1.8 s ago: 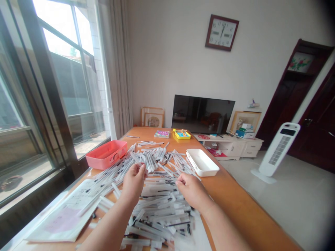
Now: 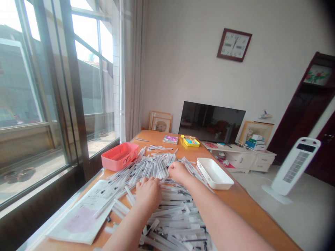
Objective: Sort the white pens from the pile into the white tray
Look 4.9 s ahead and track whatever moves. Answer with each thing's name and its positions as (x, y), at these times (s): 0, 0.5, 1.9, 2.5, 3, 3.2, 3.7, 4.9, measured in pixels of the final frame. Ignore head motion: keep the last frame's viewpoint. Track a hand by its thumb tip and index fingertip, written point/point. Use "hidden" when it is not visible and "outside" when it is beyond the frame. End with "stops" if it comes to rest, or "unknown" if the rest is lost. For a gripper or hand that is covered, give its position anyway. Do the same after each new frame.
translucent white pen: hidden (165, 180) (190, 186) (186, 188) (181, 183) (171, 183) (183, 180) (192, 190)
left hand: (159, 186)/(160, 187) (159, 188)/(160, 192) (160, 187)/(163, 185) (178, 177)/(182, 180) (178, 174)/(178, 177) (163, 167)/(161, 170) (176, 175)/(177, 174) (190, 200)/(188, 207)
right hand: (171, 172)/(170, 173) (164, 168)/(167, 168) (188, 177)/(187, 184) (193, 187)/(185, 196) (187, 193)/(188, 202) (187, 198)/(189, 205) (193, 192)/(191, 197) (201, 188)/(205, 199)

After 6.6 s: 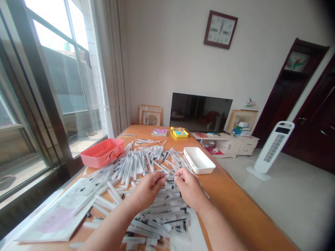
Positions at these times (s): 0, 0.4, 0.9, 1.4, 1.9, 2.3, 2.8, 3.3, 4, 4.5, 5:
translucent white pen: (171, 177) (169, 178) (164, 173) (163, 177) (163, 177) (157, 178) hidden hidden hidden hidden hidden
left hand: (167, 180)/(167, 185) (166, 181)/(169, 183) (156, 177)/(159, 176) (156, 180)/(161, 178) (151, 183)/(161, 181) (154, 179)/(156, 178) (137, 175)/(140, 175) (130, 174)/(134, 174) (128, 170)/(131, 167) (128, 169)/(129, 166) (136, 164)/(138, 164)
right hand: (177, 177)/(177, 179) (173, 176)/(174, 184) (188, 171)/(188, 176) (190, 175)/(189, 177) (192, 176)/(191, 176) (186, 176)/(186, 178) (156, 199)/(154, 194) (169, 187)/(169, 187) (157, 168)/(157, 169) (147, 169)/(153, 168) (148, 168)/(148, 172)

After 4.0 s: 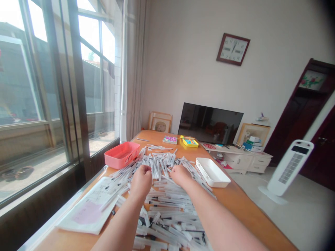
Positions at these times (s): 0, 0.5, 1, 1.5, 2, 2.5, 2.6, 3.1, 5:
translucent white pen: hidden hidden (167, 173) (174, 182) (176, 179) (169, 182) (170, 182) (183, 175) (187, 175)
left hand: (148, 173)/(151, 171) (149, 172)/(150, 170) (158, 169)/(158, 168) (171, 170)/(172, 170) (173, 168)/(173, 170) (160, 163)/(157, 166) (161, 163)/(159, 167) (178, 174)/(177, 173) (181, 173)/(181, 170)
right hand: (173, 175)/(173, 176) (163, 175)/(167, 174) (168, 173)/(167, 177) (180, 185)/(174, 191) (179, 186)/(180, 197) (181, 190)/(181, 196) (181, 191)/(180, 195) (192, 179)/(190, 183) (197, 174)/(194, 183)

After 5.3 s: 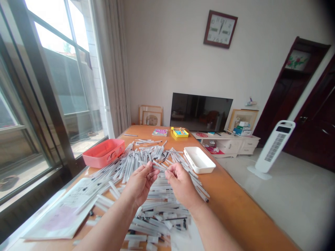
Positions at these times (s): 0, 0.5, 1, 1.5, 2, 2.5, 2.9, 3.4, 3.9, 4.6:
translucent white pen: (161, 167) (160, 167) (161, 167) (159, 167) (160, 167) (161, 168) (128, 157) hidden hidden hidden
left hand: (152, 165)/(153, 166) (152, 164)/(152, 166) (153, 164)/(153, 166) (153, 163)/(152, 166) (151, 163)/(150, 166) (153, 163)/(155, 164) (137, 157)/(138, 161) (157, 179)/(154, 180) (128, 172)/(131, 169) (132, 177)/(128, 176)
right hand: (168, 169)/(169, 174) (169, 168)/(168, 176) (168, 169)/(168, 178) (167, 170)/(168, 176) (169, 177)/(170, 177) (169, 172)/(168, 178) (180, 175)/(179, 178) (179, 178)/(178, 179) (164, 183)/(159, 179) (160, 192)/(159, 184)

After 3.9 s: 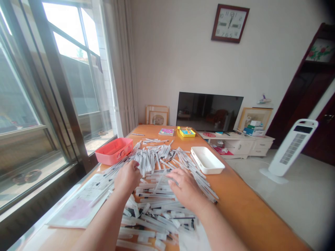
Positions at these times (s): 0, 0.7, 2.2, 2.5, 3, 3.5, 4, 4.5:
translucent white pen: hidden hidden (166, 172) (160, 173) (170, 167) (177, 172) stops
left hand: (137, 170)/(139, 167) (140, 175)/(137, 173) (164, 165)/(166, 167) (154, 159)/(152, 164) (165, 167)/(166, 169) (170, 178)/(171, 177) (170, 180)/(171, 180) (172, 179)/(170, 182)
right hand: (171, 182)/(167, 177) (168, 190)/(167, 182) (169, 177)/(172, 186) (169, 180)/(172, 188) (175, 174)/(176, 180) unknown

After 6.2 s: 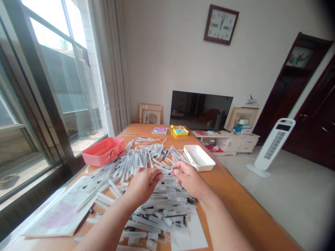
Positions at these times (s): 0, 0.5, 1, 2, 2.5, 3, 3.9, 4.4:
translucent white pen: (167, 172) (168, 172) (168, 172) (161, 177) (158, 180) hidden hidden hidden
left hand: (162, 175)/(161, 181) (161, 175)/(160, 181) (161, 176)/(161, 177) (156, 183)/(159, 183) (153, 185)/(156, 185) unknown
right hand: (175, 169)/(173, 172) (179, 172)/(175, 169) (175, 170)/(176, 174) (189, 169)/(188, 169) (182, 172)/(179, 171) (162, 187)/(158, 183) (165, 183)/(165, 184) (170, 170)/(169, 168)

